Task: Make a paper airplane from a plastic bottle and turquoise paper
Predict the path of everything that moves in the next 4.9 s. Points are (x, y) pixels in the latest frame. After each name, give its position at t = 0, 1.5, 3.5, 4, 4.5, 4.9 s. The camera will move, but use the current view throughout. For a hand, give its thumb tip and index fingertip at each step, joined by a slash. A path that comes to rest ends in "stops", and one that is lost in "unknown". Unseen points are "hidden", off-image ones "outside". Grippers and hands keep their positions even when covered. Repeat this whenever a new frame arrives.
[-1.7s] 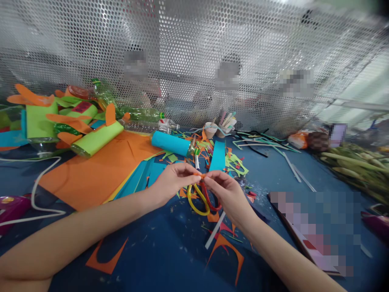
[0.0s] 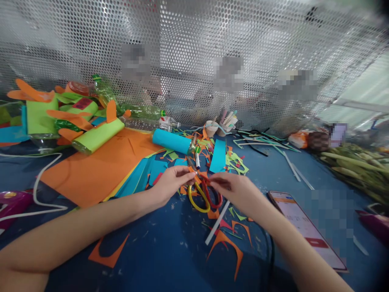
dark blue hot glue gun: hidden (215, 194) (214, 201) (217, 205) (227, 209) (248, 193)
thin orange paper strip: (201, 174) (183, 180) (184, 181) (183, 177) (181, 175) (180, 173)
left hand: (198, 174)/(197, 176) (187, 184)/(187, 186) (187, 185)/(189, 186) (187, 182)/(190, 183) (185, 179)/(187, 180) (184, 178)/(186, 178)
right hand: (214, 183)/(210, 183) (209, 202)/(208, 210) (206, 211)/(206, 200) (209, 214)/(207, 205) (219, 219)/(217, 206) (250, 198)/(253, 201)

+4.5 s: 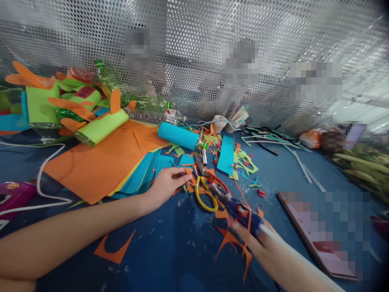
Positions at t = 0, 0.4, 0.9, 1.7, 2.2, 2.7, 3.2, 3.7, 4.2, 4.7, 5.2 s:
dark blue hot glue gun: (239, 211) (258, 193) (252, 182) (255, 189) stops
thin orange paper strip: (189, 172) (188, 170) (189, 172) (198, 186) (200, 188) (203, 194) (202, 193) (203, 189) (203, 191) (193, 212) (200, 199)
left hand: (193, 176)/(195, 178) (192, 175)/(194, 176) (193, 176)/(194, 176) (199, 188)/(200, 187) (199, 187)/(199, 185) (202, 197)/(201, 195) (201, 198)/(201, 198) (197, 189)/(197, 190) (199, 192)/(199, 191) (171, 145)/(166, 151) (168, 162)/(173, 156)
right hand: (230, 221)/(226, 207) (260, 199)/(263, 202) (247, 190)/(251, 179) (202, 196)/(203, 194) (208, 194)/(206, 194) (209, 198)/(205, 198) (210, 198)/(203, 197) (213, 191)/(208, 189) (211, 193)/(207, 193) (202, 207)/(194, 210) (211, 199)/(203, 197)

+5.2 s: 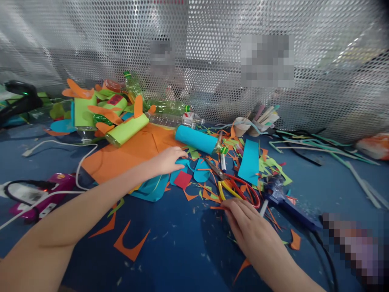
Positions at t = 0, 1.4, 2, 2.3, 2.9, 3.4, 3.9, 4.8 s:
thin orange paper strip: (217, 208) (223, 196) (228, 191) (229, 191) (231, 189) (215, 203) (213, 207) (225, 222)
rounded turquoise paper wing: (179, 169) (214, 192) (208, 175) (208, 178) (208, 190) (202, 231) (212, 223) (216, 230)
left hand: (183, 166)/(189, 159) (203, 208)/(211, 200) (196, 167)/(198, 179) (195, 164)/(193, 180) (200, 171)/(192, 189) (207, 205)/(204, 205) (214, 246)/(215, 232) (215, 245)/(222, 219)
right hand: (229, 210)/(220, 206) (231, 200)/(228, 198) (234, 198)/(232, 195) (234, 198)/(232, 195) (235, 196)/(233, 193) (225, 207)/(222, 205) (222, 212)/(217, 210) (286, 210)/(284, 200)

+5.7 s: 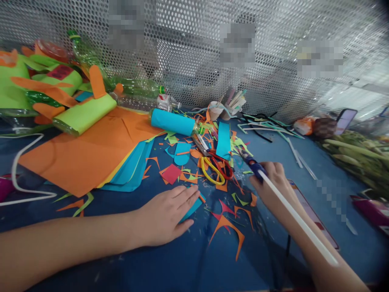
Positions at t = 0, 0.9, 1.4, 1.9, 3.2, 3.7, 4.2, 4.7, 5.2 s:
dark blue hot glue gun: (253, 165) (230, 196) (227, 193) (234, 200) hidden (283, 187) (246, 182) (249, 185) (249, 185)
thin orange paper strip: (202, 199) (199, 200) (200, 201) (199, 199) (200, 200) (200, 199) (199, 198) (196, 194) (196, 188)
rounded turquoise paper wing: (194, 208) (194, 206) (194, 206) (194, 204) (195, 204) (195, 204) (194, 203) (193, 205) (195, 198)
right hand: (252, 174)/(251, 170) (222, 207)/(226, 215) (219, 202)/(224, 210) (226, 213)/(231, 221) unknown

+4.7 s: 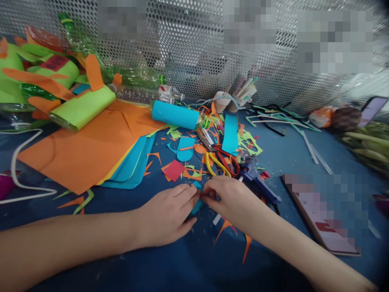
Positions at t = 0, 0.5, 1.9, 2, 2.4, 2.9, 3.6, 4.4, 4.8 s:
thin orange paper strip: (200, 192) (200, 186) (199, 186) (199, 186) (201, 189) (202, 191) (203, 192) (196, 180) (197, 176)
rounded turquoise paper wing: (197, 204) (199, 197) (200, 199) (200, 199) (196, 202) (189, 211) (186, 207) (188, 206) (196, 199)
left hand: (196, 219)/(200, 197) (196, 219)/(200, 201) (198, 220)/(200, 200) (197, 220)/(200, 200) (196, 217)/(200, 200) (203, 193)/(205, 190) (202, 186)/(202, 189) (192, 183)/(195, 182) (191, 182)/(194, 184)
right hand: (205, 195)/(206, 199) (208, 189)/(209, 196) (206, 191)/(209, 196) (205, 190)/(210, 196) (207, 191)/(209, 195) (209, 193)/(211, 194) (210, 196)/(210, 196) (204, 186)/(195, 186) (210, 184)/(204, 184)

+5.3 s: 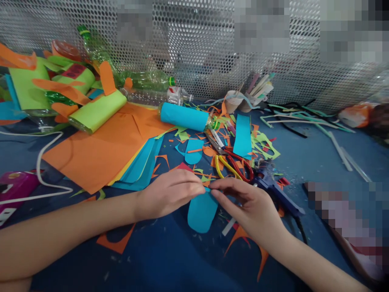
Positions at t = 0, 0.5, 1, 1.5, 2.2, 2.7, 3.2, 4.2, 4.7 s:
thin orange paper strip: (207, 184) (206, 180) (207, 181) (207, 176) (208, 180) hidden hidden hidden hidden
rounded turquoise paper wing: (202, 211) (201, 204) (203, 202) (203, 195) (205, 189) (178, 143) stops
rounded turquoise paper wing: (194, 151) (194, 151) (194, 151) (194, 151) (194, 151) (194, 151) (194, 151) (198, 147) (201, 179)
thin orange paper strip: (195, 151) (195, 151) (195, 151) (195, 151) (195, 151) (195, 151) (195, 151) (195, 151) (204, 175)
left hand: (197, 196)/(207, 193) (200, 188)/(202, 188) (199, 186)/(198, 186) (197, 178)/(199, 174) (201, 188)/(205, 181) (171, 145)/(177, 142) (162, 140)/(169, 142) (194, 159)/(196, 161) (203, 202)/(207, 198)
right hand: (214, 193)/(211, 188) (219, 190)/(210, 184) (220, 191)/(215, 186) (223, 187)/(213, 178) (225, 189)/(219, 184) (218, 188)/(212, 184) (216, 191)/(208, 189) (215, 191)/(207, 190) (217, 186)/(207, 179)

